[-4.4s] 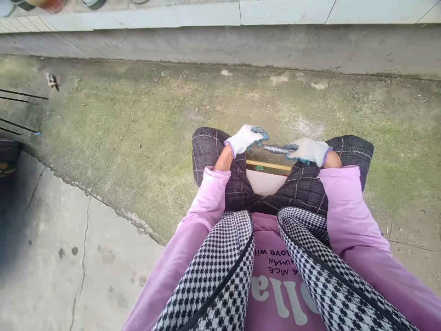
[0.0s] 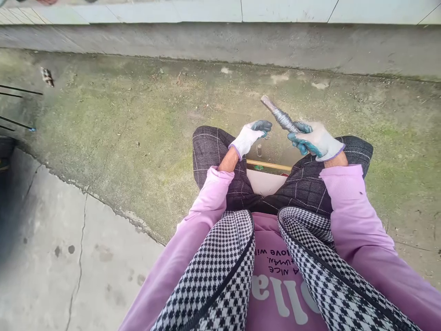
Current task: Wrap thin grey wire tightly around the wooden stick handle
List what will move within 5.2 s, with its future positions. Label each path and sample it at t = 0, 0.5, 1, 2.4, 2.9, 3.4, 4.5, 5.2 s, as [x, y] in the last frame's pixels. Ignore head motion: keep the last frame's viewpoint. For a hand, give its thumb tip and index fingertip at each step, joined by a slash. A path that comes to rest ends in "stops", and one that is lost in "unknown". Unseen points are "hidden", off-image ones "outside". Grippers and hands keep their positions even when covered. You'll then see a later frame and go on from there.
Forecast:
wooden stick wound with grey wire: [285, 120] [319, 66] outside hidden hidden outside [299, 38] [304, 33]
thin bare wooden stick: [259, 150] [259, 150] [263, 120] [239, 128] [238, 133] hidden [244, 101] [244, 101]
right hand: [286, 139]/[290, 134] [314, 105]/[311, 93] [356, 61]/[354, 21] unknown

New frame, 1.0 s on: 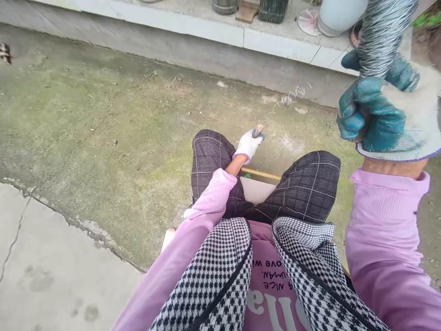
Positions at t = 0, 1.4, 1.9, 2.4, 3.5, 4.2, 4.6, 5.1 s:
wooden stick wound with grey wire: [382, 32] hidden hidden outside [291, 71] [295, 69] [283, 97] [285, 108]
thin bare wooden stick: [257, 132] [233, 138] [231, 142] hidden [248, 104] stops
left hand: [263, 138]/[261, 136] [229, 123]/[231, 127] [232, 124]/[232, 131] [253, 121]/[249, 117] [281, 68]/[277, 73] [281, 89]/[284, 92] [276, 102]/[276, 101] [272, 107]/[272, 108]

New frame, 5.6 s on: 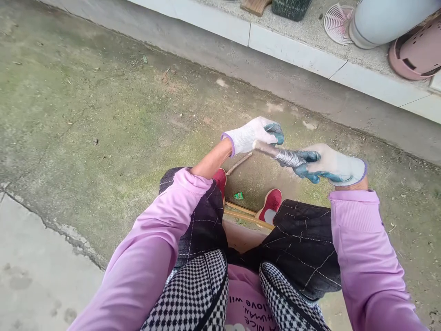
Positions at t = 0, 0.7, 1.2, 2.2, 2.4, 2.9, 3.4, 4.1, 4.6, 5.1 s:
wooden stick wound with grey wire: [287, 158] [290, 142] [309, 116] [335, 112] [340, 111] [359, 114] [385, 102] [353, 107] [358, 107] [359, 108]
left hand: [277, 142]/[279, 142] [274, 146]/[271, 150] [304, 142]/[289, 149] [287, 142]/[287, 140] [289, 134]/[287, 136] [280, 112]/[277, 114] [290, 110]/[280, 115] [298, 157]/[304, 145] [304, 128]/[299, 136] [304, 131]/[289, 141]
right hand: [290, 174]/[286, 168] [294, 153]/[298, 154] [304, 132]/[292, 131] unknown

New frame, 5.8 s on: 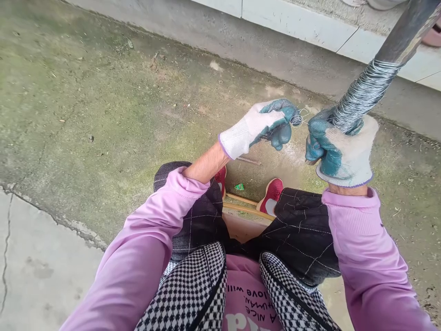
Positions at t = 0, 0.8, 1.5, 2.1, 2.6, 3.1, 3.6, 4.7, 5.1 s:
wooden stick wound with grey wire: [365, 94] [376, 79] [379, 75] [409, 79] [418, 77] [364, 84] [384, 83] [359, 92] [388, 82]
left hand: [307, 105]/[293, 122] [306, 97]/[305, 124] [303, 122]/[292, 128] [286, 114]/[286, 118] [280, 119]/[282, 120] [301, 128]/[300, 127] [296, 109]/[293, 115] [296, 107]/[296, 112] [315, 101]/[295, 123]
right hand: [309, 127]/[313, 135] [323, 111]/[339, 117] [348, 104]/[330, 100] [349, 100]/[358, 110] [354, 104]/[363, 111] [315, 110]/[317, 125] [326, 117]/[326, 125] [307, 121]/[315, 130] [333, 115]/[348, 128]

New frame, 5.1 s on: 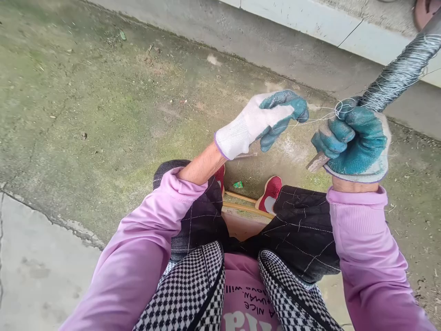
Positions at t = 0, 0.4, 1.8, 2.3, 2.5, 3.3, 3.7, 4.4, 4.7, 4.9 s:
wooden stick wound with grey wire: [396, 77] [430, 79] [433, 82] outside [422, 86] [429, 86] outside [399, 90] [372, 95] [435, 81]
left hand: [319, 97]/[297, 120] [285, 122]/[291, 115] [303, 126]/[302, 127] [297, 111]/[297, 113] [308, 126]/[311, 123] [292, 115]/[295, 100] [280, 97]/[275, 97] [292, 126]/[292, 120] [298, 122]/[299, 127] [287, 118]/[288, 125]
right hand: [338, 112]/[351, 125] [375, 108]/[380, 125] [345, 109]/[345, 115] [363, 106]/[367, 122] [337, 114]/[337, 124] [348, 105]/[356, 120] [373, 101]/[378, 114] [333, 111]/[333, 124] [317, 118]/[325, 118] [372, 103]/[369, 107]

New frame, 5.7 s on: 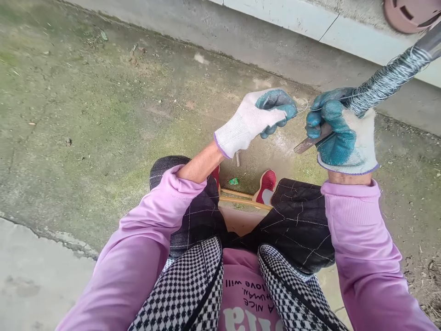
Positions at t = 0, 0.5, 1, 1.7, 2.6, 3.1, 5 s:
wooden stick wound with grey wire: [386, 83] [369, 98] [349, 104] [360, 81] [396, 92] [373, 84] hidden
left hand: [287, 112]/[289, 113] [283, 102]/[286, 105] [289, 117]/[286, 118] [293, 115]/[284, 112] [289, 113]/[284, 110] [288, 101]/[279, 103] [285, 100]/[282, 108]
right hand: [322, 102]/[324, 110] [303, 127]/[312, 121] [296, 118]/[297, 115] [312, 112]/[317, 99] [349, 95]/[349, 113] [326, 105]/[327, 111] unknown

